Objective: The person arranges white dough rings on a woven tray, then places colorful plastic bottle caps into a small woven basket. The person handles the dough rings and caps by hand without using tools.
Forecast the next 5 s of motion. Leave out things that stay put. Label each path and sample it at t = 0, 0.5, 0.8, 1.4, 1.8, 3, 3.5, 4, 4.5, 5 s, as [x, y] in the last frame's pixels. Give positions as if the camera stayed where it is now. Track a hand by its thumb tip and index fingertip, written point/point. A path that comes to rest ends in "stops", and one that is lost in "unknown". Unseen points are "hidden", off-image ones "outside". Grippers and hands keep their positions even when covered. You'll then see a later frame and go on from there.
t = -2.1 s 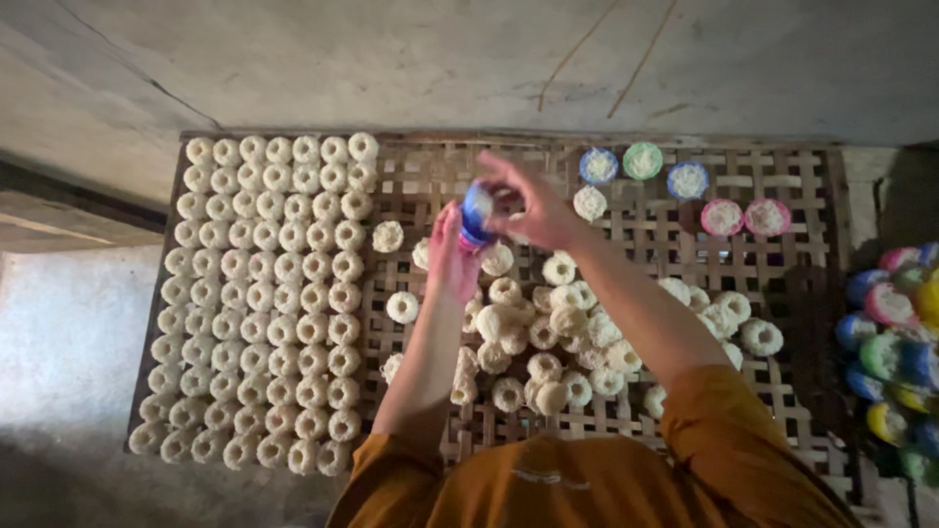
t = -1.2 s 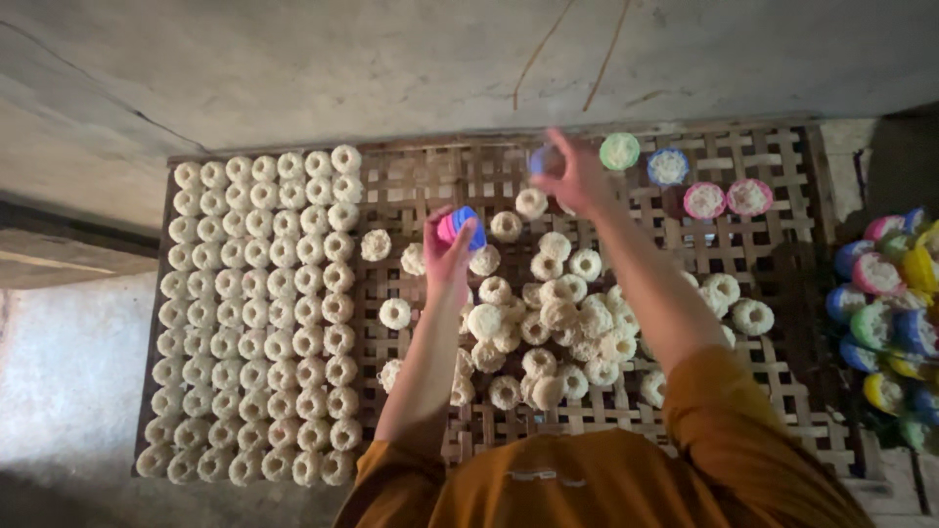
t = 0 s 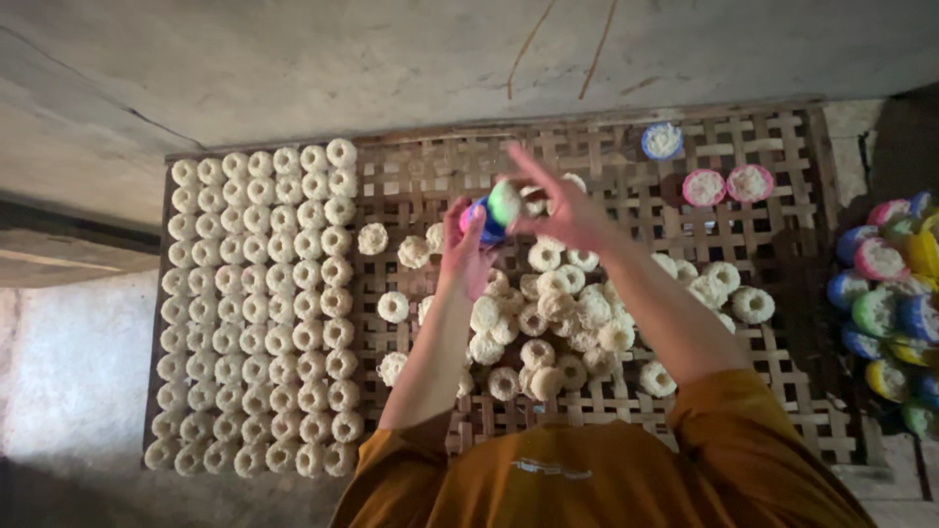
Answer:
stack of colorful plastic molds: [481, 221] [492, 217] [478, 223] [509, 230] [511, 234] [527, 235] [557, 256] [561, 248] [559, 245] [586, 285]
green plastic mold: [503, 204] [515, 220] [505, 220] hidden hidden hidden hidden hidden hidden hidden
blue plastic mold: [662, 141] [662, 141] [621, 170] [532, 234] [547, 231] [568, 249] hidden hidden hidden hidden
pink plastic mold: [704, 188] [704, 188] [704, 188] [704, 188] [704, 188] hidden [615, 285] [592, 257] [581, 251] hidden
pink plastic mold: [750, 183] [750, 183] [750, 183] [750, 183] [750, 183] [750, 183] [750, 183] [750, 183] [722, 179] [625, 303]
white dough ring: hidden [522, 207] [642, 118] [637, 127] stops
left hand: [473, 216]/[466, 202] [499, 224]/[480, 205] [500, 233]/[464, 204] [509, 232]/[504, 210] [520, 244]/[503, 218] [545, 242]/[508, 209] [569, 268]/[548, 235] [574, 266]/[542, 229] [557, 258]/[536, 227] [602, 307]/[568, 253]
right hand: [517, 229]/[522, 152] [527, 220]/[530, 209] [632, 155]/[651, 127] [529, 267]/[532, 193] [544, 256]/[548, 244] [678, 200]/[690, 163] [583, 320]/[608, 223] [626, 256]/[630, 234] [704, 192]/[749, 146] [625, 352]/[653, 287]

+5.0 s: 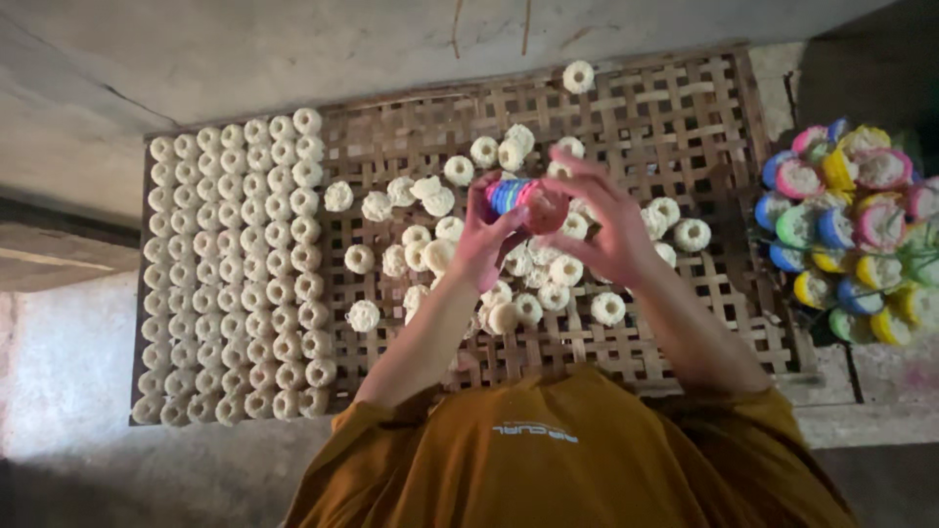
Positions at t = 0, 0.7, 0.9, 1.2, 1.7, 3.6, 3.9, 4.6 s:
stack of colorful plastic molds: [514, 199] [592, 219] [736, 246] outside hidden hidden hidden hidden
pink plastic mold: [544, 208] [625, 230] hidden hidden hidden hidden hidden hidden
white dough ring: [578, 76] [578, 76] [578, 76] [578, 76] [578, 76] [578, 76] [578, 76] [480, 94]
left hand: [524, 213]/[499, 176] [606, 236]/[549, 185] [706, 285]/[649, 196] [568, 285]/[540, 245] [481, 306]/[466, 284] [311, 99]/[308, 102] [349, 129]/[356, 124] [432, 138]/[417, 127]
right hand: [539, 243]/[549, 171] [662, 216]/[649, 178] [820, 233]/[756, 185] outside [635, 172]/[604, 171] [361, 110]/[369, 100] [503, 59]/[506, 56] [485, 101]/[490, 83]

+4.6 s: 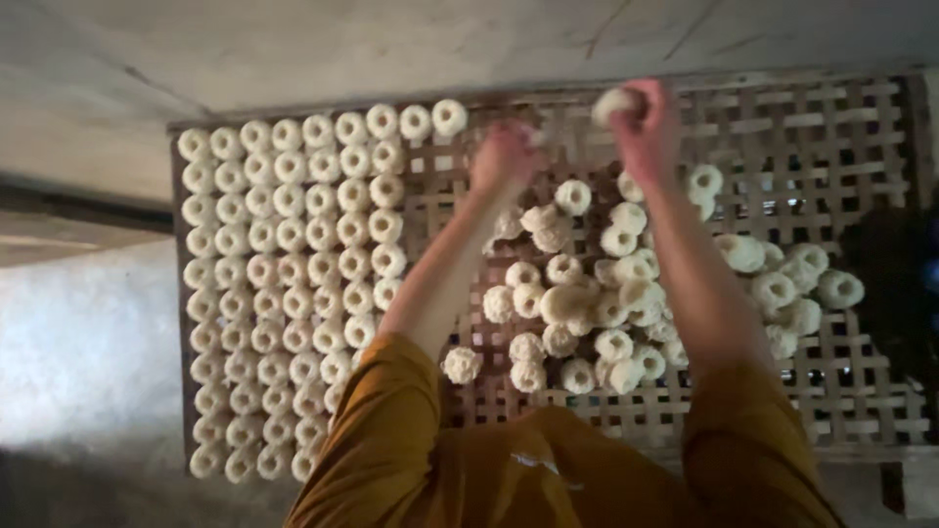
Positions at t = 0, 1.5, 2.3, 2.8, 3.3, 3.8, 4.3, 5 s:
white dough ring: [616, 107] [451, 151] stops
white dough ring: [528, 138] [418, 151] stops
white dough ring: hidden [575, 191] [460, 183] [452, 184] stops
white dough ring: hidden [506, 227] [421, 197] [422, 182] stops
white dough ring: hidden hidden hidden hidden [529, 221] [486, 216] [461, 226] [453, 223]
white dough ring: hidden hidden hidden hidden [472, 238] [439, 225] [428, 233] [419, 227]
left hand: [544, 154]/[519, 136] [508, 232]/[500, 197] [415, 185]/[409, 181] [415, 178]/[404, 172] [429, 206]/[428, 208] [436, 229]/[435, 209] [418, 224]/[411, 216] [411, 221]/[410, 192]
right hand: [616, 114]/[628, 93] [578, 185]/[584, 172] [462, 173]/[476, 164] [450, 176]/[462, 170] [531, 231]/[524, 210] [491, 215]/[490, 193] [462, 213]/[473, 204] [453, 184]/[462, 174]

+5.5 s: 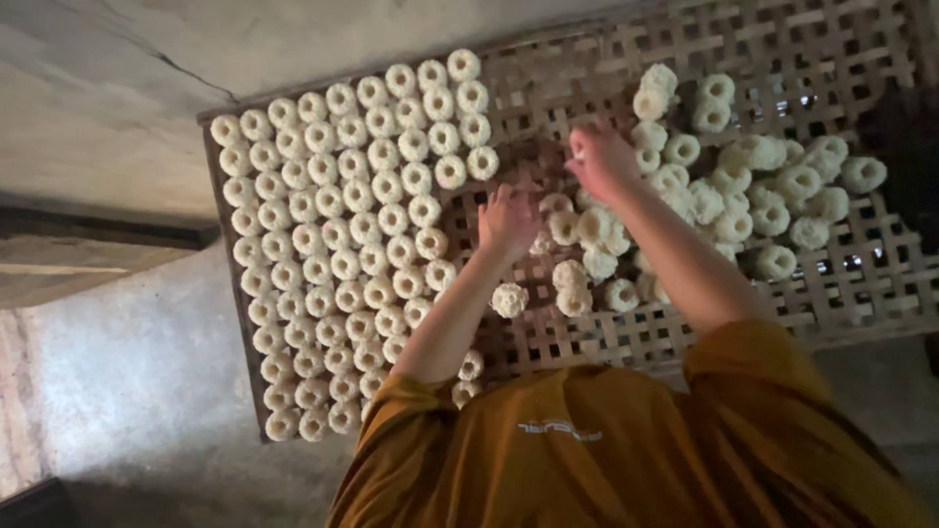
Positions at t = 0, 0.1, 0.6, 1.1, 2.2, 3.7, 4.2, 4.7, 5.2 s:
white dough ring: [580, 150] [590, 147] [501, 185] [490, 194] stops
white dough ring: hidden [554, 204] [466, 205] [461, 203] stops
white dough ring: hidden hidden [508, 298] [508, 298] [464, 248] [464, 236] stops
white dough ring: hidden hidden hidden hidden hidden hidden [666, 216] [512, 263] [506, 266]
white dough ring: hidden hidden hidden hidden hidden hidden [583, 188] [480, 272] [475, 275]
left hand: [547, 215]/[529, 200] [557, 205]/[539, 192] [464, 202]/[448, 194] [459, 197]/[444, 194] [472, 263]/[465, 237] [536, 224]/[524, 216] [576, 191]/[575, 175] [475, 269]/[464, 260] [469, 271]/[464, 258]
right hand: [568, 166]/[574, 148] [586, 153]/[586, 131] [505, 173]/[510, 160] [487, 187]/[496, 176] [499, 225]/[506, 212] [572, 192]/[572, 174] [666, 214]/[663, 197] [508, 251]/[517, 236] [510, 252]/[515, 241]

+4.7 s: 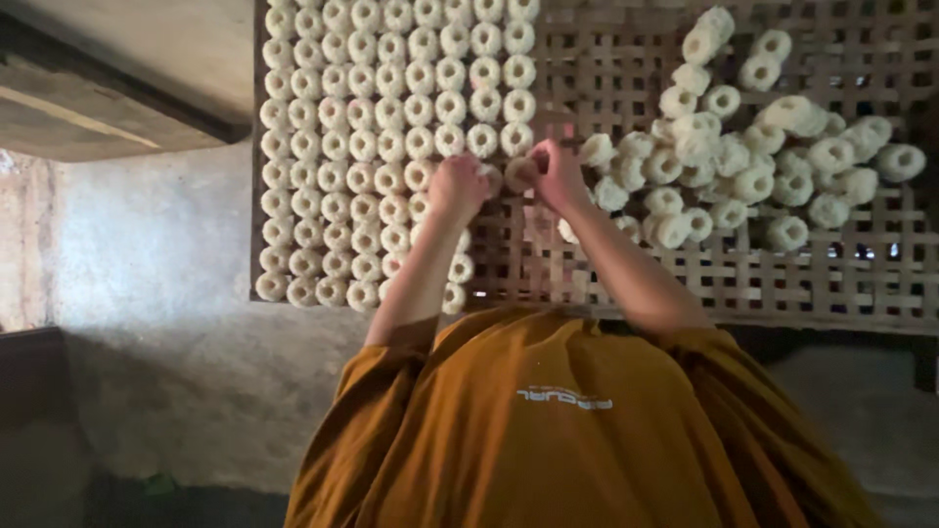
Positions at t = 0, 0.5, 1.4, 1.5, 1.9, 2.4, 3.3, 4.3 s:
white dough ring: hidden hidden [542, 179] [522, 194] [498, 207] [497, 209] [508, 194] [508, 194]
white dough ring: hidden hidden [487, 221] [483, 225] [483, 225] [468, 210] [463, 210] [482, 192]
white dough ring: hidden hidden hidden hidden hidden [562, 135] [563, 134] [484, 242]
left hand: [484, 176]/[475, 166] [477, 171]/[475, 156] [492, 232]/[501, 207] [486, 243]/[490, 215] [493, 230]/[485, 212] [475, 207]/[470, 194] [487, 202]/[485, 182] [481, 246]/[468, 226]
right hand: [520, 164]/[532, 153] [521, 163]/[529, 153] [568, 178]/[572, 159] [545, 192]/[550, 178] [532, 227]/[518, 205] [519, 209]/[522, 192] [557, 136]/[572, 122] [610, 235]/[611, 212]

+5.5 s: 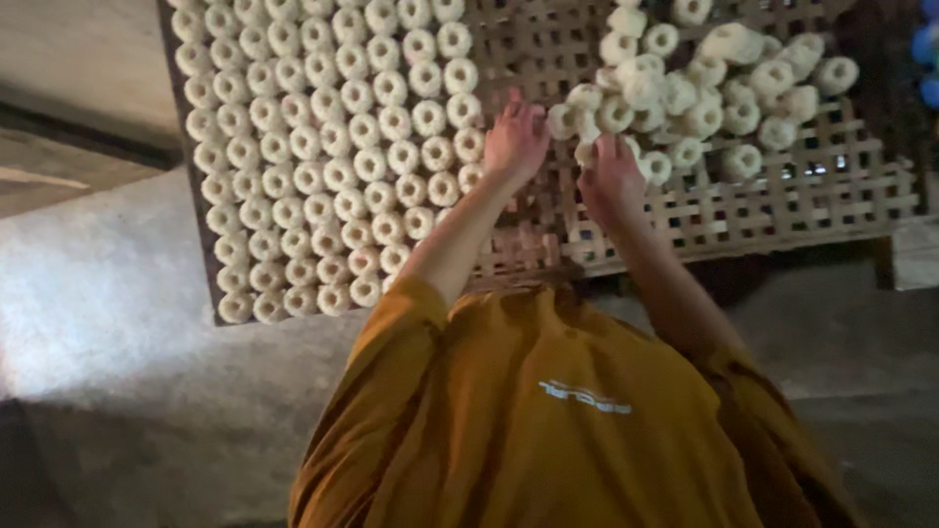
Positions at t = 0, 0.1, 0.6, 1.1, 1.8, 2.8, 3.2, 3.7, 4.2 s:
white dough ring: [590, 153] [607, 162] [549, 231] [495, 253] [481, 231] stops
white dough ring: [560, 120] [561, 120] [477, 193] [465, 256] [451, 240] stops
white dough ring: hidden hidden hidden hidden [634, 177] [598, 209] [538, 256] [492, 277] [482, 276]
white dough ring: hidden hidden hidden hidden hidden [564, 211] [482, 276] [463, 290] [453, 282]
left hand: [547, 132]/[535, 115] [564, 119]/[544, 101] [472, 193]/[450, 178] [457, 255]/[450, 248] [559, 184]/[558, 172] [554, 226]/[559, 192] [474, 287]/[480, 273] [464, 289]/[457, 272] [450, 289]/[442, 267]
right hand: [583, 165]/[594, 146] [607, 167]/[620, 150] [556, 224]/[557, 206] [495, 242]/[499, 232] [647, 188]/[642, 153] [602, 234]/[609, 205] [550, 247]/[549, 233] [494, 271]/[499, 258] [481, 272]/[485, 258]

